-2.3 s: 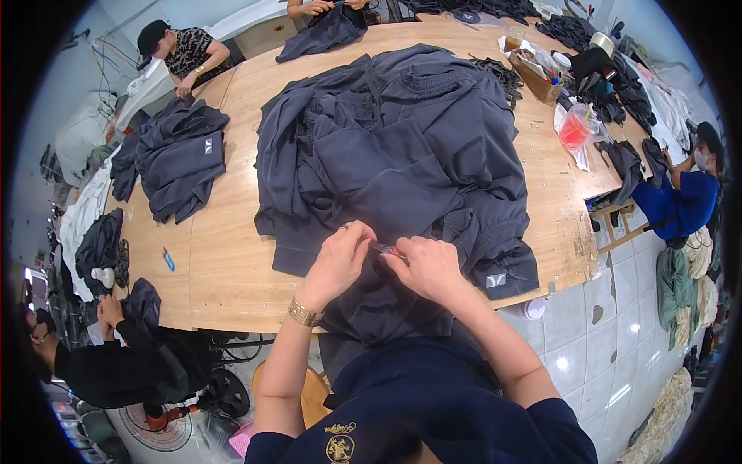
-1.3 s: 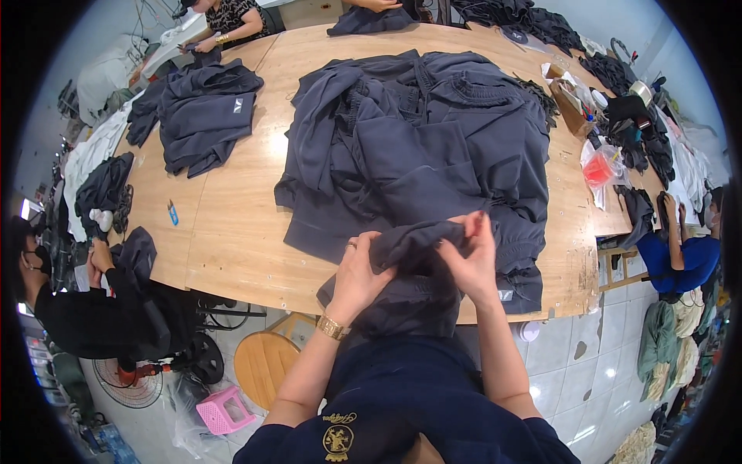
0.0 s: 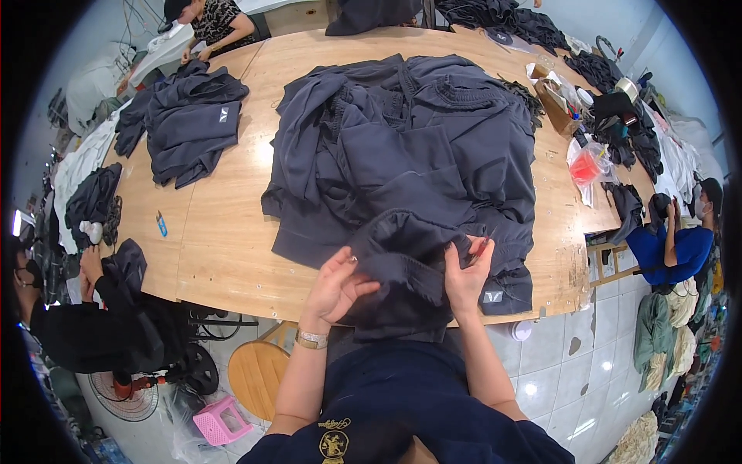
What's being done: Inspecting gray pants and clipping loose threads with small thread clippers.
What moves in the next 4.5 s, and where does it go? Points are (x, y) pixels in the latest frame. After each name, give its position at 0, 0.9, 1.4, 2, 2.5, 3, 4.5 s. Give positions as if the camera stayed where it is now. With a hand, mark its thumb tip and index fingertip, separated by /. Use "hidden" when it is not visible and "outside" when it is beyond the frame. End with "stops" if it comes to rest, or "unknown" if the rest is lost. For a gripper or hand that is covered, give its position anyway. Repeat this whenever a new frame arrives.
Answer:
gray pants: (403, 269) (383, 265) (375, 261) (401, 260) (392, 256) (397, 278) (400, 291)
red-handled thread clippers: (475, 242) (423, 248) (450, 245) (482, 242) (475, 242) (474, 247) hidden
left hand: (354, 261)/(363, 259) (336, 238)/(339, 227) (326, 230)/(344, 218) (326, 244)/(346, 234) (377, 253)/(407, 258) (320, 260)/(354, 249) (401, 269)/(389, 262)
right hand: (449, 247)/(467, 247) (416, 268)/(427, 251) (407, 285)/(423, 285) (465, 250)/(471, 243) (455, 252)/(458, 245) (465, 267)/(464, 265) (429, 265)/(449, 265)

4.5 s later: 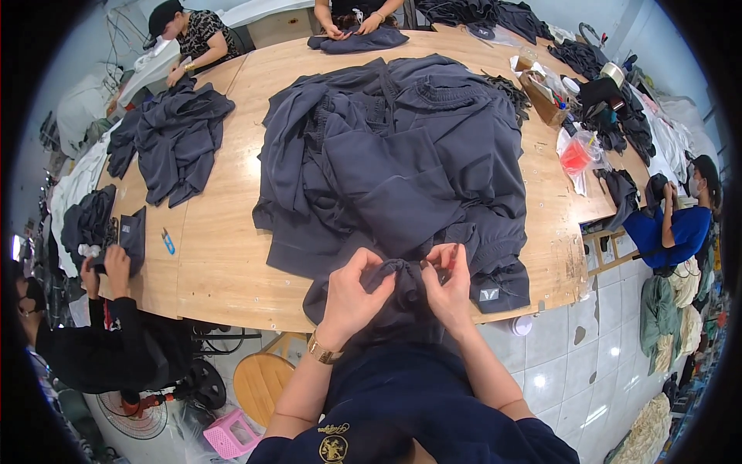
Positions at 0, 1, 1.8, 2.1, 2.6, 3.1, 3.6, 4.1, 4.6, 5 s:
gray pants: (392, 296) (393, 304) (382, 306) (383, 307) (388, 299) (375, 294) (390, 298) (363, 286) (405, 260) (402, 269)
red-handled thread clippers: hidden (434, 250) (434, 259) (427, 255) (440, 243) (412, 244) (385, 292) (454, 244) (554, 228) (551, 229)
left hand: (391, 274)/(378, 268) (397, 282)/(387, 272) (375, 264)/(374, 275) (381, 264)/(379, 269) (393, 269)/(370, 263) (412, 300)/(404, 267) (407, 285)/(402, 269) (368, 253)/(369, 252) (417, 195)/(407, 188) (403, 224)/(400, 214)
right hand: (420, 268)/(439, 266) (402, 275)/(419, 257) (401, 283)/(424, 268) (401, 284)/(422, 268) (402, 282)/(431, 259) (386, 285)/(416, 260) (391, 290)/(418, 262) (398, 273)/(430, 259) (534, 234)/(544, 239) (518, 164)/(521, 155)

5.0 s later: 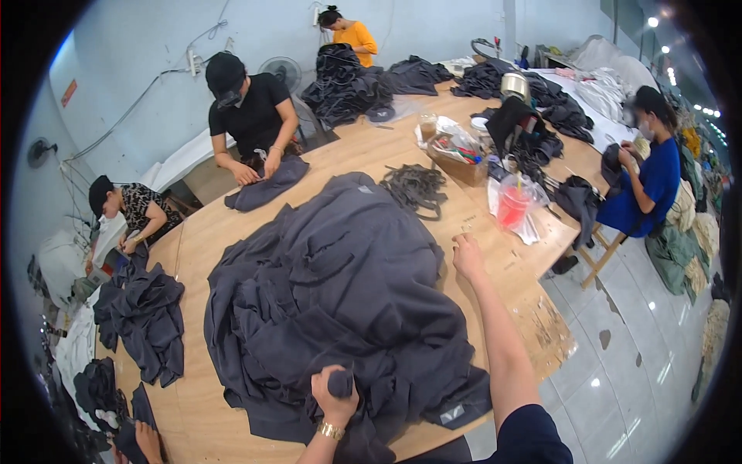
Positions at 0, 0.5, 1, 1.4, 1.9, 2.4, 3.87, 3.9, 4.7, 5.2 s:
gray pants: (362, 418) (371, 406) (360, 423) (328, 453) (320, 459) (293, 429) (330, 462) outside outside (345, 452)
long gray fabric strip: hidden (432, 215) (408, 201) (330, 308) (331, 362) (246, 374) (262, 366) (263, 365) (266, 364) (270, 360)
left hand: (350, 378)/(342, 372) (355, 386)/(347, 380) (355, 379)/(347, 372) (319, 407)/(332, 410) (300, 414)/(311, 416) (217, 389)/(225, 392) (354, 436)/(353, 426) (355, 439)/(354, 429) outside/(411, 462) (390, 447)/(381, 436)
right hand: (455, 251)/(455, 240) (443, 234)/(443, 226) (413, 205)/(416, 204) (325, 357)/(314, 330) (344, 423)/(334, 397) (480, 379)/(476, 374) (360, 452)/(352, 450) (358, 455)/(348, 453) outside/(386, 462) (376, 430)/(381, 425)

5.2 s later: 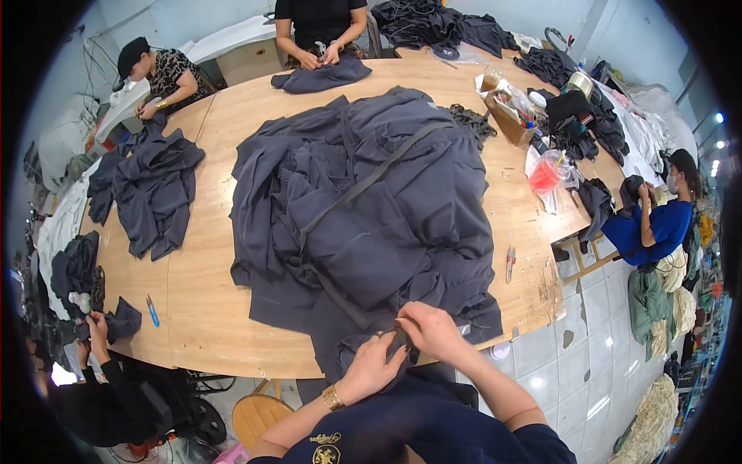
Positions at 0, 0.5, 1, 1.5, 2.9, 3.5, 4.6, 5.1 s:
left hand: (403, 349)/(394, 337) (404, 347)/(390, 316) (386, 337)/(384, 330) (326, 303)/(330, 314) (345, 302)/(342, 294) (326, 295)/(332, 296) (361, 304)/(346, 289) (359, 307)/(356, 301)
right hand: (398, 326)/(403, 322) (396, 328)/(397, 325) (396, 319)/(399, 321) (432, 292)/(438, 296) (378, 295)/(373, 298) (390, 290)/(386, 295) (369, 295)/(373, 292) (373, 311)/(372, 305)

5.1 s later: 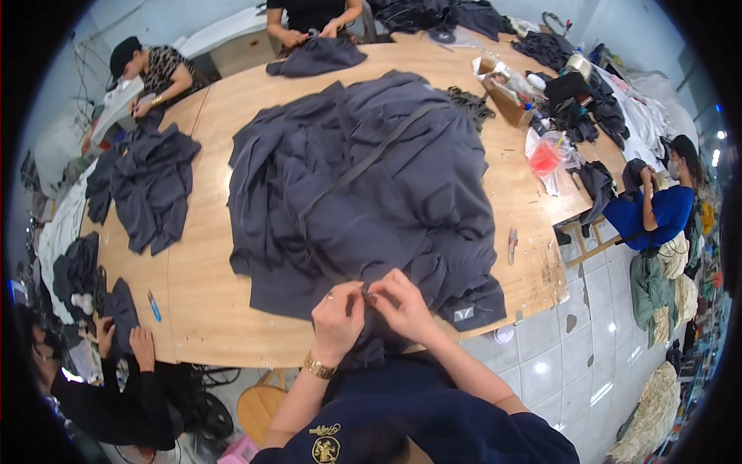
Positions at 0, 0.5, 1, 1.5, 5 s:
left hand: (359, 294)/(356, 289) (365, 304)/(365, 294) (349, 310)/(344, 306) (366, 282)/(360, 259) unknown
right hand: (373, 298)/(372, 292) (375, 295)/(372, 294) (407, 277)/(408, 275) (506, 247)/(519, 252) unknown

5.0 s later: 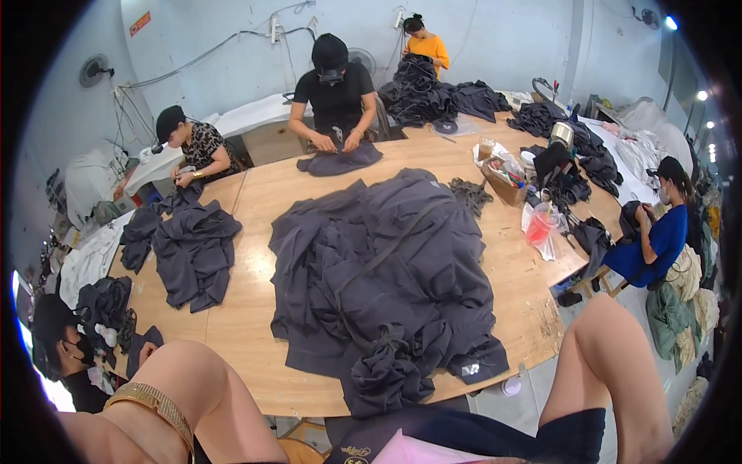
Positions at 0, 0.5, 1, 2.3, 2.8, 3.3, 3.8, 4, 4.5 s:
red-handled thread clippers: hidden hidden (718, 305) (617, 271) (444, 332) hidden hidden hidden hidden

